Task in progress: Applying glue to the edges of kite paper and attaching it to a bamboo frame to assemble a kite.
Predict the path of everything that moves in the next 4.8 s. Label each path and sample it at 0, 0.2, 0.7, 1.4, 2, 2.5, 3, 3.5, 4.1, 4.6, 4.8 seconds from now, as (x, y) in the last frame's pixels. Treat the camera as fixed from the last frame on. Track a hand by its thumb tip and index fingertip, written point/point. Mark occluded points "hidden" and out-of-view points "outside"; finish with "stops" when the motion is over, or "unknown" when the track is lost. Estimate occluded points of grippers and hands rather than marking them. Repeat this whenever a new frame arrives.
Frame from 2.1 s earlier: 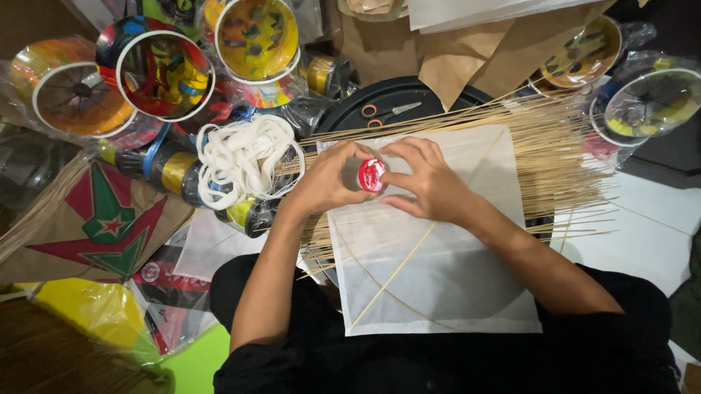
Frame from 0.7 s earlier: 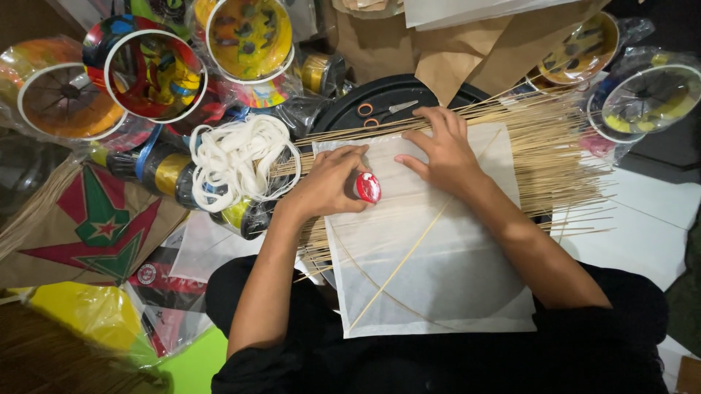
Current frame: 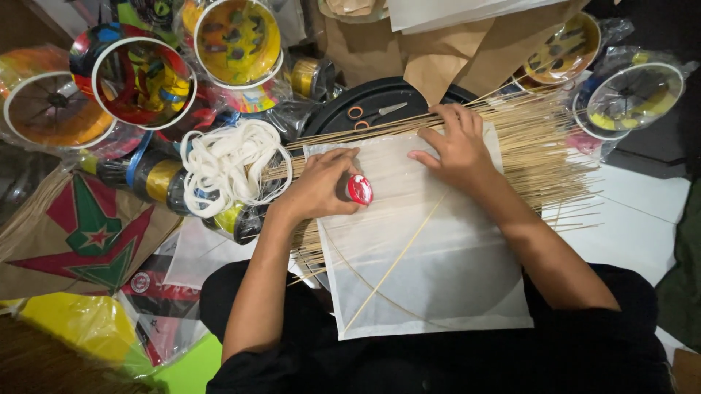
right hand: (409, 154)/(421, 133) (413, 154)/(426, 134) (428, 151)/(442, 132) (443, 149)/(459, 128) (392, 173)/(392, 145) (388, 167)/(383, 144) (386, 166)/(383, 142) (399, 168)/(399, 147) (388, 169)/(385, 142) (401, 167)/(403, 143) (408, 161)/(410, 137)

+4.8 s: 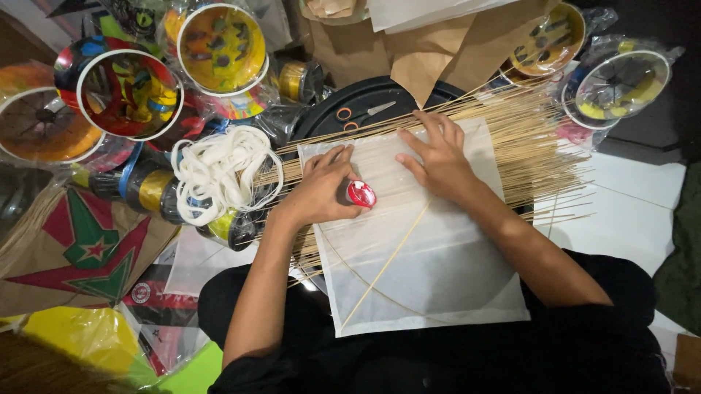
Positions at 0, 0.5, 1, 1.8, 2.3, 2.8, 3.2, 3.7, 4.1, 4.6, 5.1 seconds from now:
small red glue cup: (360, 194) (375, 213) (374, 216) (370, 207) stops
left hand: (361, 213)/(355, 183) (373, 236)/(373, 202) (372, 237)/(371, 204) (368, 228)/(365, 194) stops
right hand: (398, 158)/(399, 135) (396, 152)/(386, 135) (402, 147)/(393, 136) (400, 133)/(391, 127) (421, 135)/(406, 138) (429, 133)/(412, 137) (427, 133)/(409, 131) (435, 135)/(420, 132) (444, 138)/(430, 132) (450, 138)/(431, 130) (445, 144)/(426, 131)

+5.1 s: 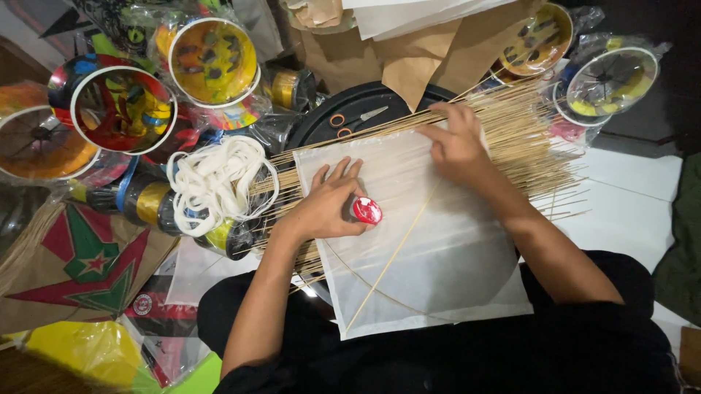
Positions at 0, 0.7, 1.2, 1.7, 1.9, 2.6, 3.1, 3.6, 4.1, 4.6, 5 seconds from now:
small red glue cup: (366, 210) (365, 210) (370, 207) (361, 175) (359, 177) (360, 182) (360, 182) (369, 196) stops
left hand: (364, 231)/(360, 199) (364, 232)/(359, 198) (368, 228)/(366, 193) (370, 194)/(354, 164) (368, 193)/(353, 168) (369, 197)/(357, 173) (368, 202)/(354, 174) (368, 219)/(361, 183) stops
right hand: (437, 144)/(417, 132) (442, 133)/(427, 113) (435, 148)/(430, 133) (386, 189)/(382, 176) (380, 191)/(377, 179) (373, 194)/(366, 176) (396, 197)/(389, 174) (434, 144)/(445, 125) (438, 137)/(454, 118) (442, 136)/(467, 122) (444, 135)/(461, 117)

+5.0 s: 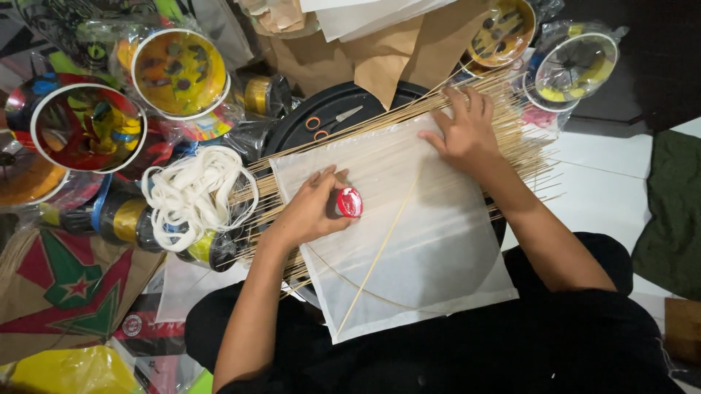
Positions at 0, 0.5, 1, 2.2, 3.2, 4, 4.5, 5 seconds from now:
right hand: (418, 133)/(433, 114) (415, 145)/(421, 125) (425, 138)/(436, 115) (362, 217)/(353, 195) (437, 135)/(451, 115) (433, 140)/(444, 120) (427, 139)/(435, 118) (442, 127)/(447, 111)

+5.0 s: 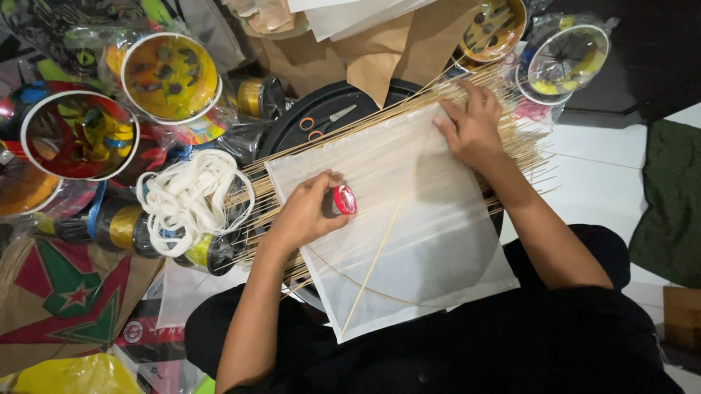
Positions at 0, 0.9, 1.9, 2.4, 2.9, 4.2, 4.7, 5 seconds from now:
small red glue cup: (344, 199) (325, 169) (330, 107) stops
left hand: (346, 222)/(335, 190) (338, 185)/(315, 158) (379, 233)/(376, 197) (419, 230)/(402, 177) (369, 200)/(353, 159) (325, 200)/(287, 173) (312, 190)/(291, 178) (302, 181)/(284, 175)
right hand: (434, 120)/(440, 104) (324, 198)/(315, 134) (377, 153)/(368, 124) (410, 175)/(419, 137) (411, 176)/(421, 137) (413, 173)/(405, 139) (387, 182)/(381, 136) (326, 163)/(308, 124)

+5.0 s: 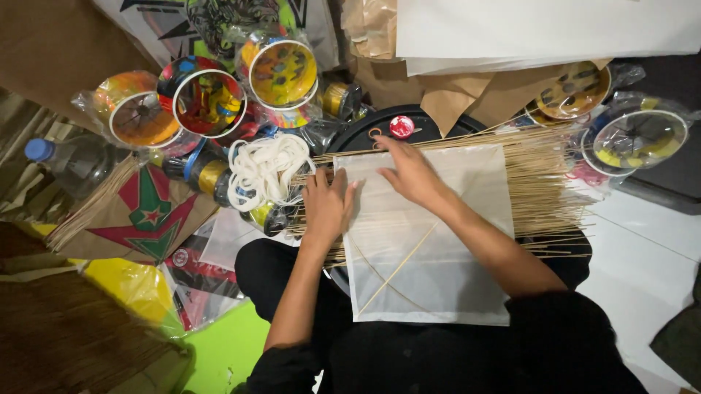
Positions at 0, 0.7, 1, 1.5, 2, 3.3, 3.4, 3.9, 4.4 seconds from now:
left hand: (358, 184)/(345, 174) (355, 184)/(340, 173) (357, 186)/(338, 171) (356, 187)/(335, 172) (356, 190)/(335, 171) (332, 175)/(318, 147) (330, 173)/(319, 148) (327, 170)/(323, 155) (330, 171)/(326, 162)
right hand: (382, 174)/(378, 139) (347, 167)/(335, 146) (345, 167)/(334, 151) (340, 167)/(330, 154) stops

